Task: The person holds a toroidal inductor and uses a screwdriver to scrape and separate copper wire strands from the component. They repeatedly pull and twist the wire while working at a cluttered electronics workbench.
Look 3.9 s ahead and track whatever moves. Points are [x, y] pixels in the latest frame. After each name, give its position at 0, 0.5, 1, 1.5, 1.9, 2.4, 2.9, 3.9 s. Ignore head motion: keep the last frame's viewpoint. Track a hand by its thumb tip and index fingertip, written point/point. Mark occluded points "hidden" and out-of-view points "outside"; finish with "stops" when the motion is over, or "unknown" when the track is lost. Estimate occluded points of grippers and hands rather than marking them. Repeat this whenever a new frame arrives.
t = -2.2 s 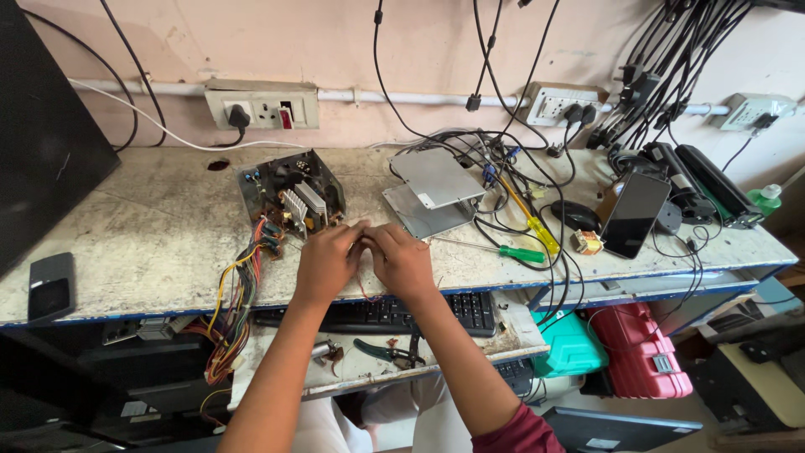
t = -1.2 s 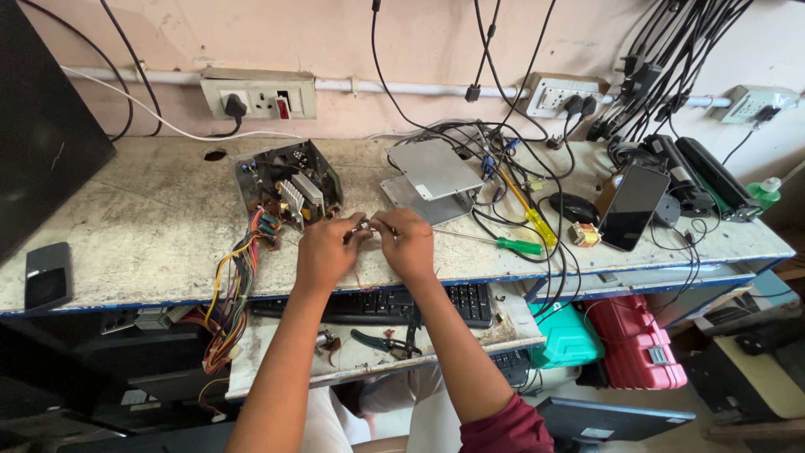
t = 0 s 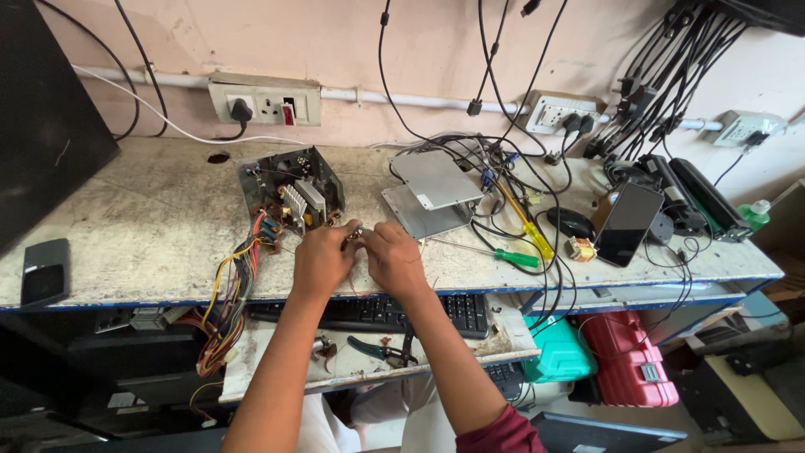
toroidal inductor with copper wire and yellow tape: [357, 234] [363, 235] [359, 238] [354, 230] [358, 236] [367, 233] [383, 236] [362, 230]
left hand: [357, 242]/[359, 222] [360, 243]/[368, 223] [353, 247]/[363, 230] [364, 237]/[355, 223] [367, 245]/[362, 226] [370, 247]/[368, 221] [367, 249]/[379, 227] [359, 234]/[361, 214]
right hand: [369, 242]/[364, 234] [366, 237]/[369, 235] [365, 255]/[362, 248] [368, 234]/[368, 230] [387, 224]/[379, 227] [435, 222]/[426, 228] [466, 225]/[454, 245] [374, 233]/[371, 235]

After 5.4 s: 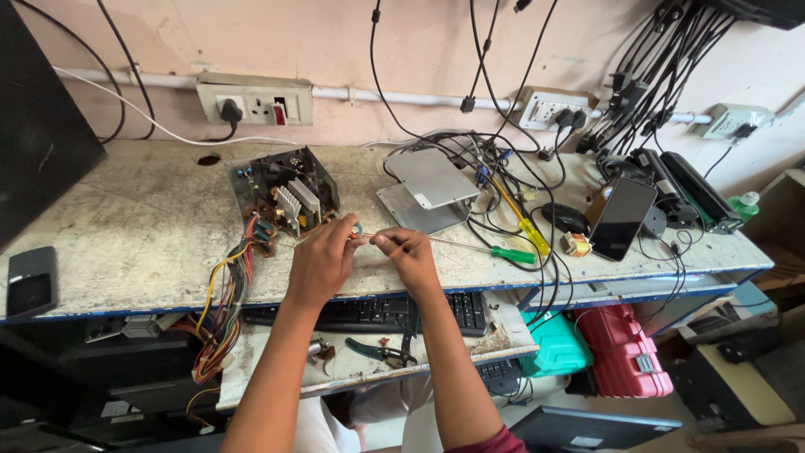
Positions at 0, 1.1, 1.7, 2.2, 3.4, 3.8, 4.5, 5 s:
toroidal inductor with copper wire and yellow tape: [355, 232] [364, 235] [369, 229] [360, 226] [367, 232] [378, 237] [393, 228] [391, 226]
left hand: [366, 237]/[354, 216] [375, 246]/[371, 225] [367, 241]/[375, 215] [363, 233]/[367, 217] [371, 240]/[368, 219] [383, 248]/[385, 227] [396, 239]/[396, 212] [391, 235]/[392, 213]
right hand: [378, 240]/[373, 240] [378, 242]/[371, 243] [389, 234]/[386, 233] [383, 235]/[381, 229] [381, 238]/[381, 234] [387, 240]/[383, 240] [397, 234]/[391, 226] [402, 228]/[395, 230]

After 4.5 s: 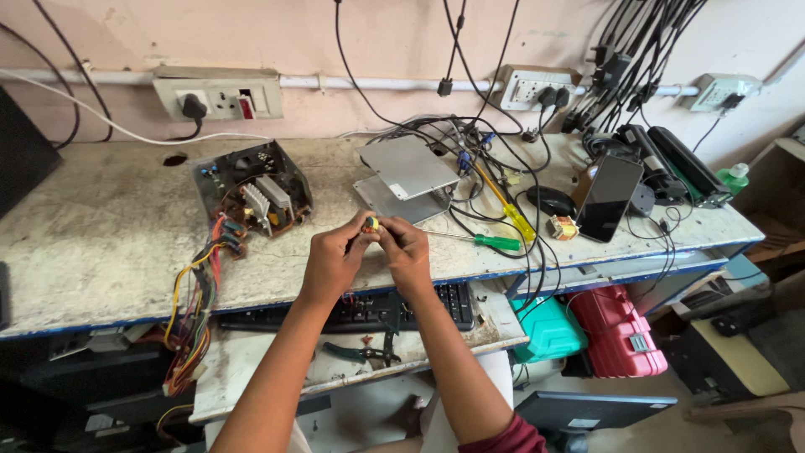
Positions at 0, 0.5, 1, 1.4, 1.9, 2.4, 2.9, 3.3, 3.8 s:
toroidal inductor with copper wire and yellow tape: [371, 225] [369, 223] [374, 227] [367, 219] [372, 222] [354, 212] [361, 216] [369, 225] [354, 215]
left hand: [374, 237]/[373, 208] [368, 232]/[368, 209] [376, 236]/[376, 215] [369, 228]/[367, 207] [377, 232]/[376, 211] [358, 220]/[355, 201] [362, 226]/[366, 209] [371, 235]/[376, 217] [356, 223]/[359, 205]
right hand: [376, 230]/[370, 223] [381, 224]/[374, 226] [379, 230]/[374, 228] [379, 226]/[372, 224] [382, 223]/[374, 223] [377, 225]/[367, 221] [377, 224]/[371, 231] [371, 229]/[369, 240] [375, 223]/[369, 223]

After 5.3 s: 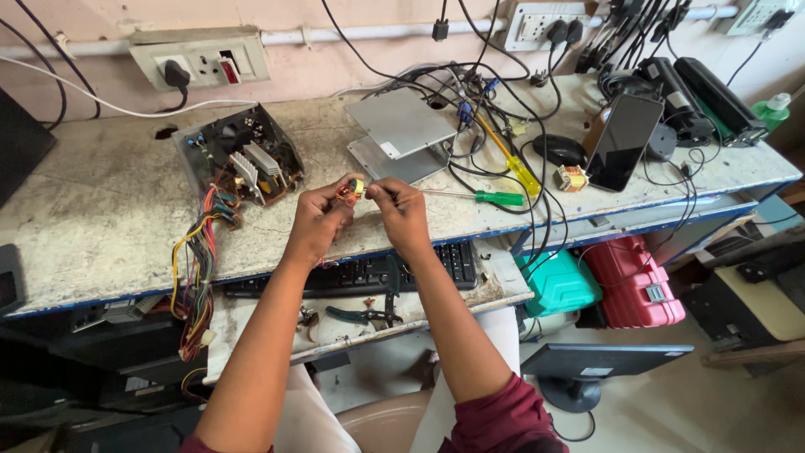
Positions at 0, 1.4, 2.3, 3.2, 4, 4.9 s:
toroidal inductor with copper wire and yellow tape: [353, 189] [358, 187] [356, 196] [346, 193] [353, 193] [327, 175]
left hand: [352, 205]/[361, 181] [361, 198]/[367, 192] [346, 208]/[356, 188] [347, 198]/[343, 182] [356, 199]/[352, 177] [330, 185]/[325, 159]
right hand: [370, 189]/[368, 193] [373, 185]/[365, 191] [359, 193]/[360, 192] [357, 198]/[362, 195] [392, 184]/[379, 181] [366, 212]/[361, 195]

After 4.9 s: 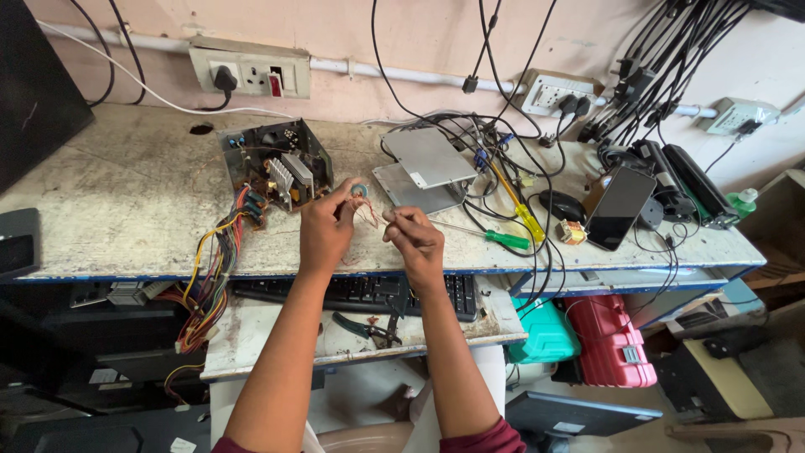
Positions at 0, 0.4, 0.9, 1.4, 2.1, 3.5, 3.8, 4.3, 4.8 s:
toroidal inductor with copper wire and yellow tape: [358, 193] [363, 195] [379, 208] [373, 205] [364, 199] [369, 197] [377, 203] [370, 200] [361, 198]
left hand: [360, 202]/[359, 177] [355, 203]/[365, 175] [368, 215]/[386, 190] [362, 214]/[377, 188] [367, 206]/[367, 186] [361, 199]/[362, 183] [372, 208]/[371, 196] [367, 204]/[365, 192] [356, 197]/[362, 191]
right hand: [389, 232]/[387, 215] [402, 229]/[389, 211] [379, 230]/[375, 227] [379, 236]/[376, 232] [386, 229]/[381, 217] [400, 240]/[406, 228] [424, 214]/[428, 215] [374, 261]/[399, 252] [360, 272]/[363, 258]

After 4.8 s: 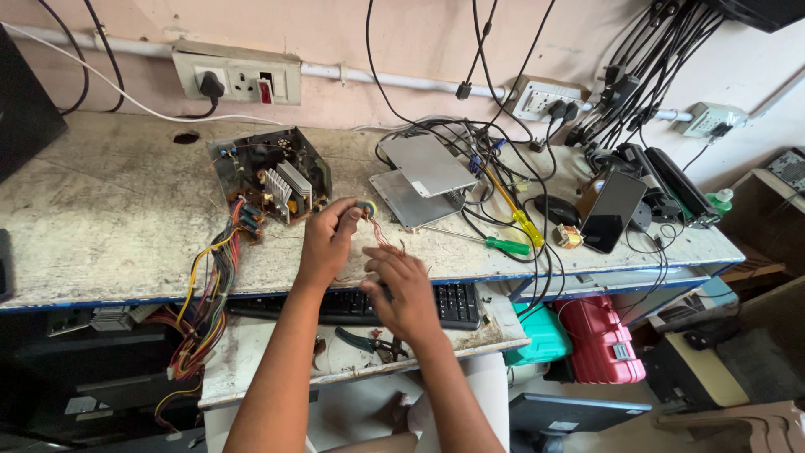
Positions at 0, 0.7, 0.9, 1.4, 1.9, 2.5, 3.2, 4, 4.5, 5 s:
toroidal inductor with copper wire and yellow tape: [365, 209] [380, 224] [376, 222] [375, 219] [371, 217] [378, 225] [382, 234] [379, 229] [384, 230] [387, 235]
left hand: [361, 209]/[364, 202] [377, 227]/[375, 219] [377, 223]/[371, 217] [378, 224]/[372, 213] [369, 215]/[368, 213] [373, 223]/[371, 228] [382, 230]/[378, 243] [378, 225]/[374, 235] [383, 228]/[377, 231] [386, 234]/[383, 231]
right hand: [367, 285]/[369, 270] [409, 220]/[408, 215] [415, 266]/[400, 240] [420, 258]/[411, 247] [401, 287]/[407, 270] [416, 238]/[405, 225] [398, 226]/[392, 229] stops

